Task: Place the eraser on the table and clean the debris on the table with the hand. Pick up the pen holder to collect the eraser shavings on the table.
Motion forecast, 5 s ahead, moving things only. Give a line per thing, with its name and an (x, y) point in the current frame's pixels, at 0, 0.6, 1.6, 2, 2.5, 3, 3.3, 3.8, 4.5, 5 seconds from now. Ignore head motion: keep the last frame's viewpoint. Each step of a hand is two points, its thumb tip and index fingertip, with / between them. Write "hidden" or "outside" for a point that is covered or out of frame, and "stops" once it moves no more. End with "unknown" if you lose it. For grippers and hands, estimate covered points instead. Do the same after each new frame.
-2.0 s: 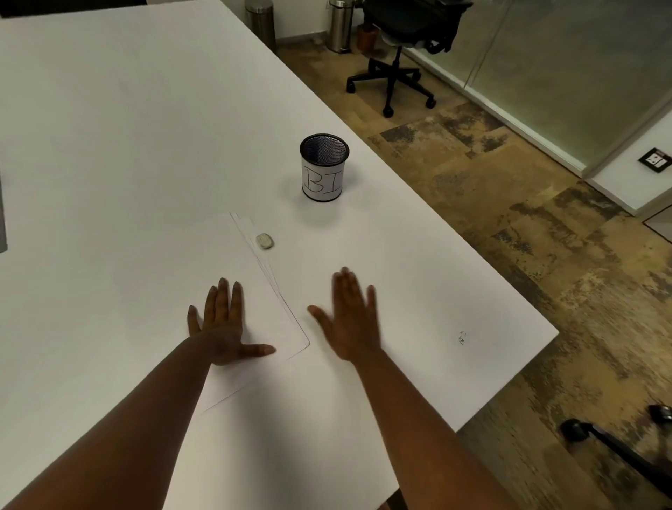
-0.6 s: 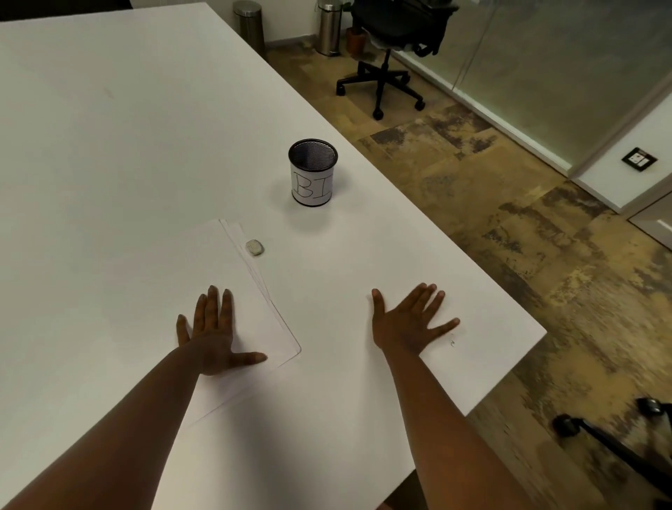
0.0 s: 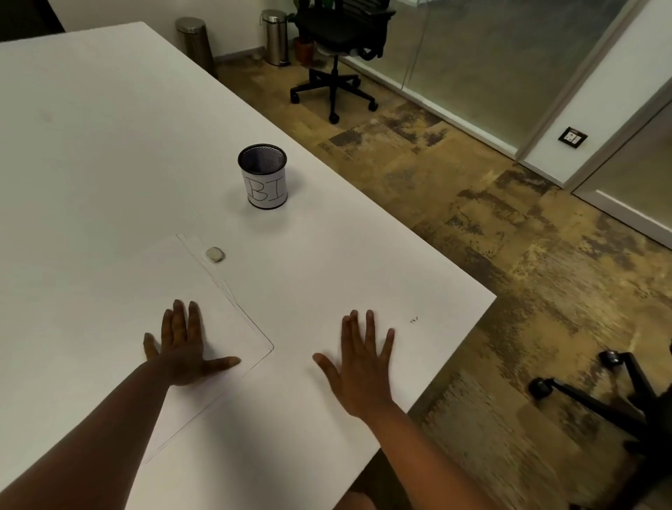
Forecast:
black mesh pen holder with white label: (264, 177) (264, 177) (264, 177) (265, 175) (291, 197) (391, 222) (492, 260) (499, 383) (457, 383) (459, 374)
left hand: (240, 358)/(190, 302) (262, 353)/(205, 303) (286, 208)/(273, 164) (277, 216)/(268, 172) (297, 208)/(295, 203) (394, 248)/(395, 242) (443, 255)/(453, 225) (399, 323)/(389, 288) (461, 368)/(452, 325) (445, 349)/(421, 308)
right hand: (315, 350)/(348, 318) (376, 343)/(404, 303) (354, 288)/(365, 284) (352, 282)/(360, 283) (344, 295)/(360, 276) (365, 249)/(416, 208) (449, 272)/(522, 252) (466, 396)/(523, 376) (433, 398)/(477, 372) (431, 385)/(475, 363)

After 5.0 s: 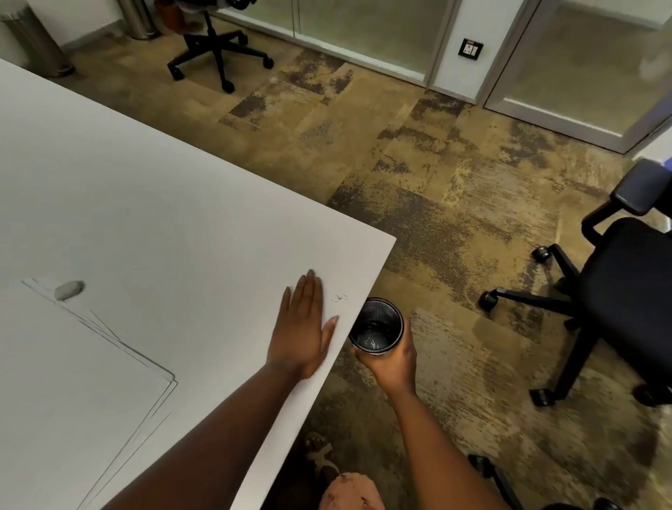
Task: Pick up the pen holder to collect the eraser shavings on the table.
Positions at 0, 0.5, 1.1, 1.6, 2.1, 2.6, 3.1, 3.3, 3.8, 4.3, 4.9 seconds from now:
left hand: (335, 314)/(316, 275) (399, 340)/(388, 295) (378, 312)/(373, 285) (371, 332)/(350, 284) (370, 327)/(379, 318) (382, 338)/(354, 302) (351, 313)/(334, 283) (296, 306)/(247, 299) (371, 350)/(338, 299) (386, 368)/(375, 312) (224, 297)/(179, 284)
right hand: (349, 349)/(389, 311) (370, 333)/(384, 309) (347, 343)/(385, 309) (347, 345)/(385, 312) (350, 352)/(386, 312) (362, 342)/(389, 315) (353, 355)/(391, 314) (348, 357)/(387, 317) (355, 352)/(385, 321) (366, 349)/(388, 322) (349, 357)/(387, 315)

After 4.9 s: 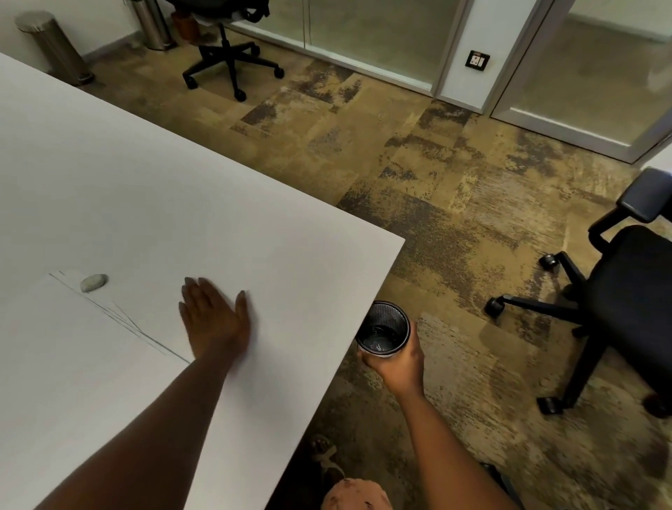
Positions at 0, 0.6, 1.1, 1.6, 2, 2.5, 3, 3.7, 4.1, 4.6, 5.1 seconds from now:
black mesh pen holder with white label: (382, 329) (383, 327) (376, 323) (379, 322) (386, 320) (409, 321) (394, 275) (294, 223) (189, 193) (100, 182) (66, 186)
left hand: (239, 294)/(196, 280) (395, 357)/(391, 309) (242, 276)/(203, 263) (343, 296)/(328, 258) (396, 341)/(393, 293) (337, 329)/(338, 285) (226, 320)/(208, 297) (122, 361)/(88, 314) (114, 356)/(15, 341) (120, 370)/(33, 348) (121, 368)/(34, 348)
right hand: (358, 354)/(395, 315) (368, 339)/(387, 314) (350, 349)/(385, 310) (354, 349)/(388, 309) (366, 335)/(390, 308) (381, 343)/(431, 309) (371, 293)/(428, 262) (280, 247)/(347, 204) (201, 229)/(244, 175) (128, 219)/(159, 165) (99, 219)/(122, 166)

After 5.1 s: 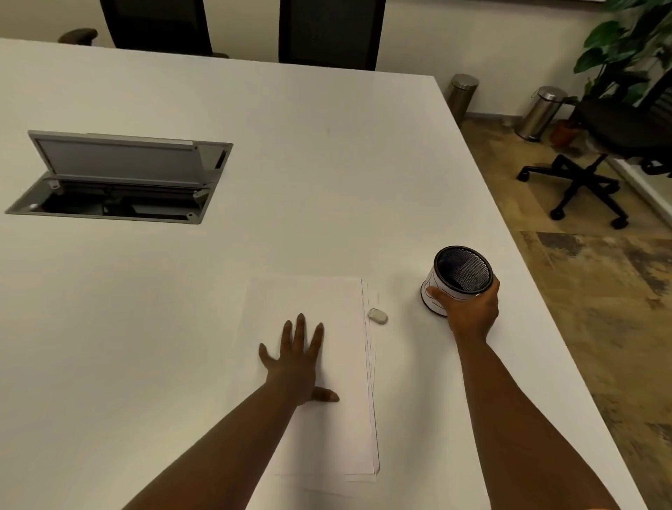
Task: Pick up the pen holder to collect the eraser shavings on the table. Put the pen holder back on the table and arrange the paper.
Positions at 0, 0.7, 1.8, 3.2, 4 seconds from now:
small white eraser: (377, 315) (377, 315) (377, 315) (400, 317) (404, 320)
stack of white paper sheets: (304, 370) (304, 370) (306, 368) (306, 364) (307, 345)
left hand: (339, 398)/(319, 323) (339, 398)/(318, 324) (263, 347)/(229, 344) (261, 339)/(247, 326) (271, 334)/(242, 290)
right hand: (429, 290)/(481, 269) (456, 290)/(464, 274) (347, 356)/(381, 350) (403, 319)/(397, 311) (352, 342)/(349, 323)

